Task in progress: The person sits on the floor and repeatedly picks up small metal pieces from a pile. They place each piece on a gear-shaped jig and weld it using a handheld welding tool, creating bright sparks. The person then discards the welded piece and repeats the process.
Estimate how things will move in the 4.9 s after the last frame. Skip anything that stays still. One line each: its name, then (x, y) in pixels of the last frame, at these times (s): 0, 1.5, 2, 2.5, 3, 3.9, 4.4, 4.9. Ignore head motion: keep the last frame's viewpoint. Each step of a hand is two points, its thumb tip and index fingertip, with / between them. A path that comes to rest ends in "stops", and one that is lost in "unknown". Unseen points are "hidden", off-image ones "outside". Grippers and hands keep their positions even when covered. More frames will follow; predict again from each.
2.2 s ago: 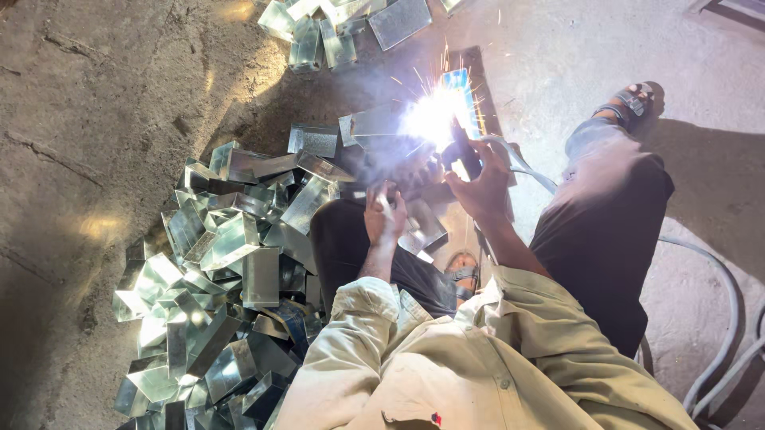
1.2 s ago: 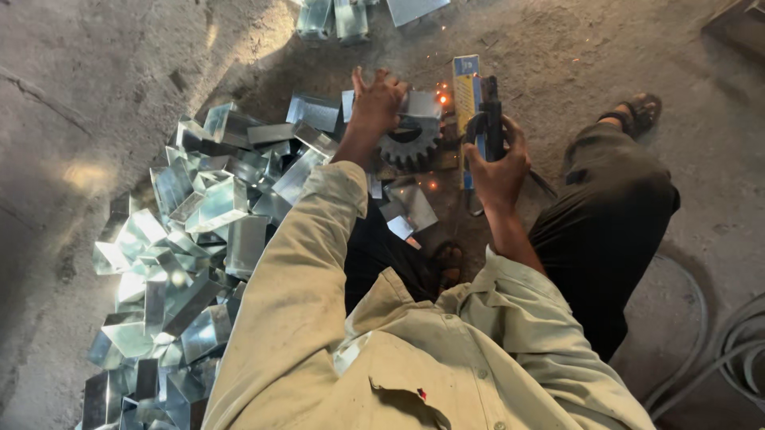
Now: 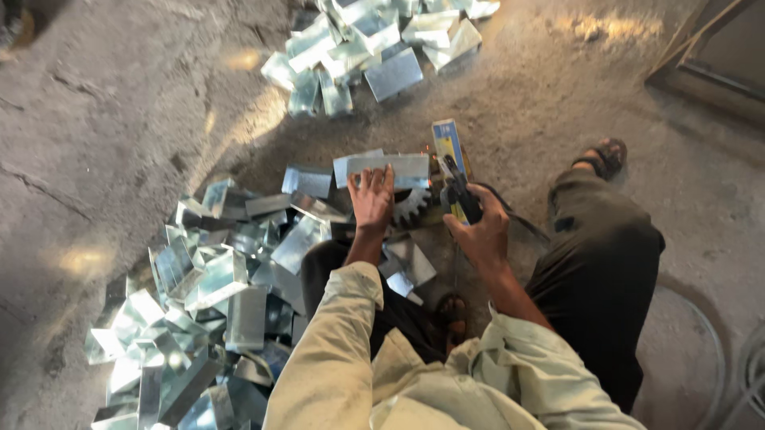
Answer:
black welding electrode holder: (460, 191) (455, 194) (455, 194) (454, 194) (470, 178) (472, 182) (464, 186) (456, 186)
left hand: (386, 183)/(388, 165) (374, 221)/(366, 210) (374, 221)/(369, 211) (373, 220)/(369, 211) (374, 187)/(375, 187) (389, 174)/(393, 166) (395, 151)/(394, 135) (396, 231)/(393, 223)

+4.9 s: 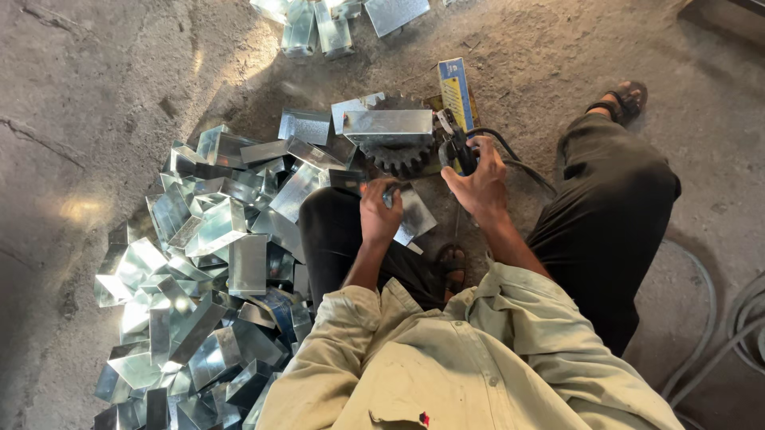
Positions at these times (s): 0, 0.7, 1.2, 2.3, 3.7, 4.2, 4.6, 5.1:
black welding electrode holder: (459, 143) (458, 143) (460, 138) (460, 143) (491, 122) (497, 125) (498, 129) (477, 140)
folded sheet-metal box: (388, 125) (388, 125) (388, 125) (388, 125) (364, 108) (384, 133) hidden hidden
left hand: (396, 192)/(393, 183) (388, 190)/(390, 183) (389, 190)/(390, 184) (391, 189)/(388, 183) (370, 127)/(359, 87) (377, 146)/(383, 116) (341, 68)/(343, 32) (277, 285)/(253, 276)
right hand: (450, 166)/(471, 143) (449, 167)/(470, 142) (451, 164)/(474, 139) (448, 167)/(470, 144) (471, 146)/(502, 125) (475, 147)/(505, 127) (477, 147)/(507, 130) (471, 160)/(488, 138)

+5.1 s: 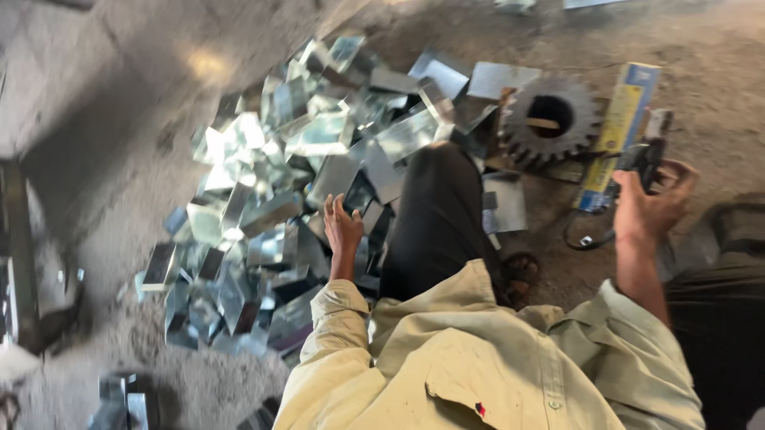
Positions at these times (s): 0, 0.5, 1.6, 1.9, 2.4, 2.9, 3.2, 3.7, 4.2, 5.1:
black welding electrode holder: (646, 161) (630, 165) (630, 159) (623, 158) (622, 171) (677, 174) (682, 147) (645, 161) stops
folded sheet-metal box: hidden (340, 225) (347, 236) (346, 235) (331, 151) (573, 86) (579, 94) (569, 110) (566, 105) (565, 103)
left hand: (356, 211)/(339, 193) (361, 229)/(337, 228) (372, 276)/(346, 252) (372, 259)/(356, 253) (341, 169)/(323, 166) (560, 99)/(573, 59) (605, 118)/(623, 80) (530, 153)/(555, 118) (529, 157)/(541, 139) (527, 159)/(538, 148)
right hand: (626, 180)/(661, 165) (619, 176)/(653, 164) (615, 169)/(647, 161) (611, 170)/(642, 161) (603, 175)/(639, 166) (703, 174)/(682, 169) (642, 167)/(701, 154) (606, 182)/(661, 159) stops

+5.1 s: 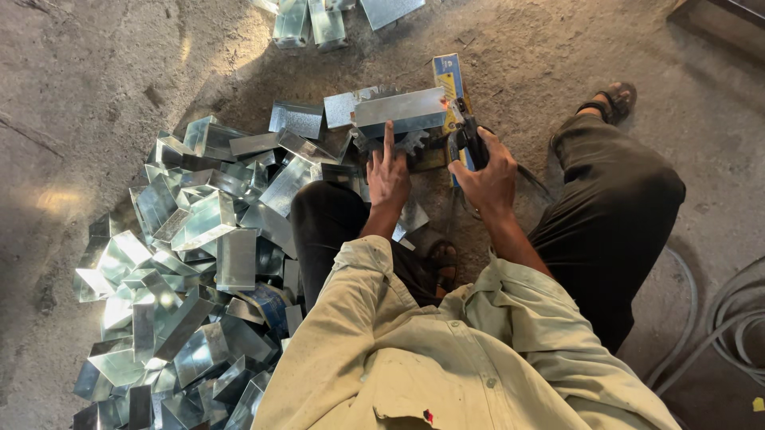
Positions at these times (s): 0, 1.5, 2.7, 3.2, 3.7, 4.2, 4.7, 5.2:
left hand: (395, 169)/(399, 156) (400, 170)/(403, 149) (384, 125)/(353, 120) (375, 155)/(385, 145) (396, 115)/(399, 105) (386, 179)/(380, 165) (373, 187)/(379, 174) (371, 189)/(378, 176)
right hand: (454, 164)/(481, 129) (456, 158)/(480, 124) (478, 150)/(491, 125) (474, 153)/(491, 129) (446, 169)/(474, 139) stops

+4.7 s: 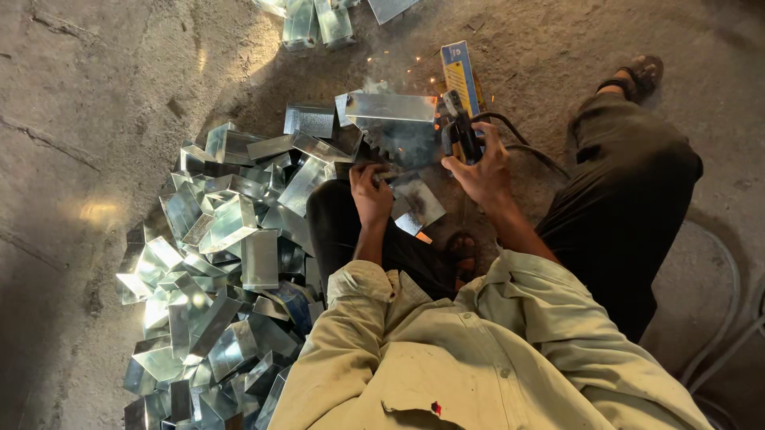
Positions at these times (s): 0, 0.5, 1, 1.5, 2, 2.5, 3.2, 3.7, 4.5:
black welding electrode holder: (463, 127) (461, 130) (462, 131) (461, 131) (483, 117) (487, 119) (484, 118) (474, 121) (472, 124)
left hand: (380, 183)/(385, 170) (377, 185)/(384, 172) (377, 185)/(385, 173) (379, 183)/(384, 172) (393, 135)/(384, 100) (393, 121)/(399, 121) (384, 107)/(390, 100) (392, 132)/(400, 100) (391, 175)/(389, 164)
right hand: (448, 159)/(475, 126) (447, 160)/(473, 128) (447, 162)/(472, 129) (445, 163)/(469, 130) (464, 141)/(493, 114) (485, 136)/(497, 116) (480, 136)/(499, 115) (460, 150)/(484, 116) (456, 154)/(482, 119)

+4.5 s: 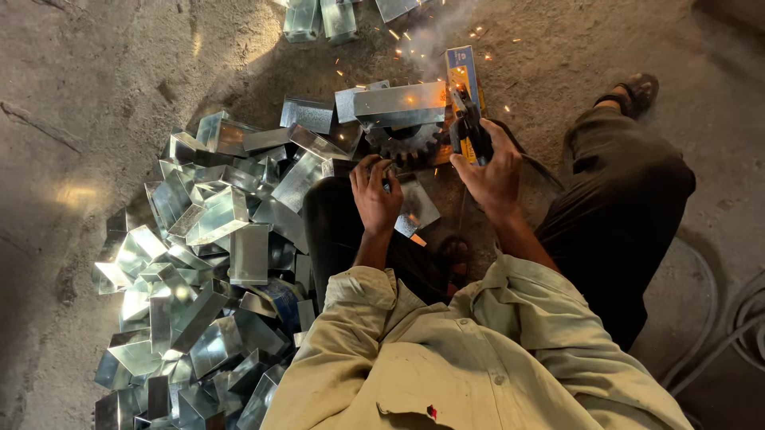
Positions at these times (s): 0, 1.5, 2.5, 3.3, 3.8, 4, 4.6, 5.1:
black welding electrode holder: (473, 125) (500, 119) (555, 115) (680, 137) outside outside outside outside
thin welding rod: hidden hidden (466, 210) (490, 229) (488, 249) (482, 249) (489, 207) (444, 191)
left hand: (389, 173)/(387, 162) (396, 178)/(397, 168) (472, 262)/(474, 259) (468, 226)/(477, 221) (488, 249)/(495, 247) (493, 251)/(497, 247) (492, 204)/(492, 205) (464, 196)/(476, 179)
right hand: (456, 155)/(483, 121) (486, 141)/(504, 124) (517, 140)/(583, 109) (664, 143)/(667, 139) outside outside outside outside

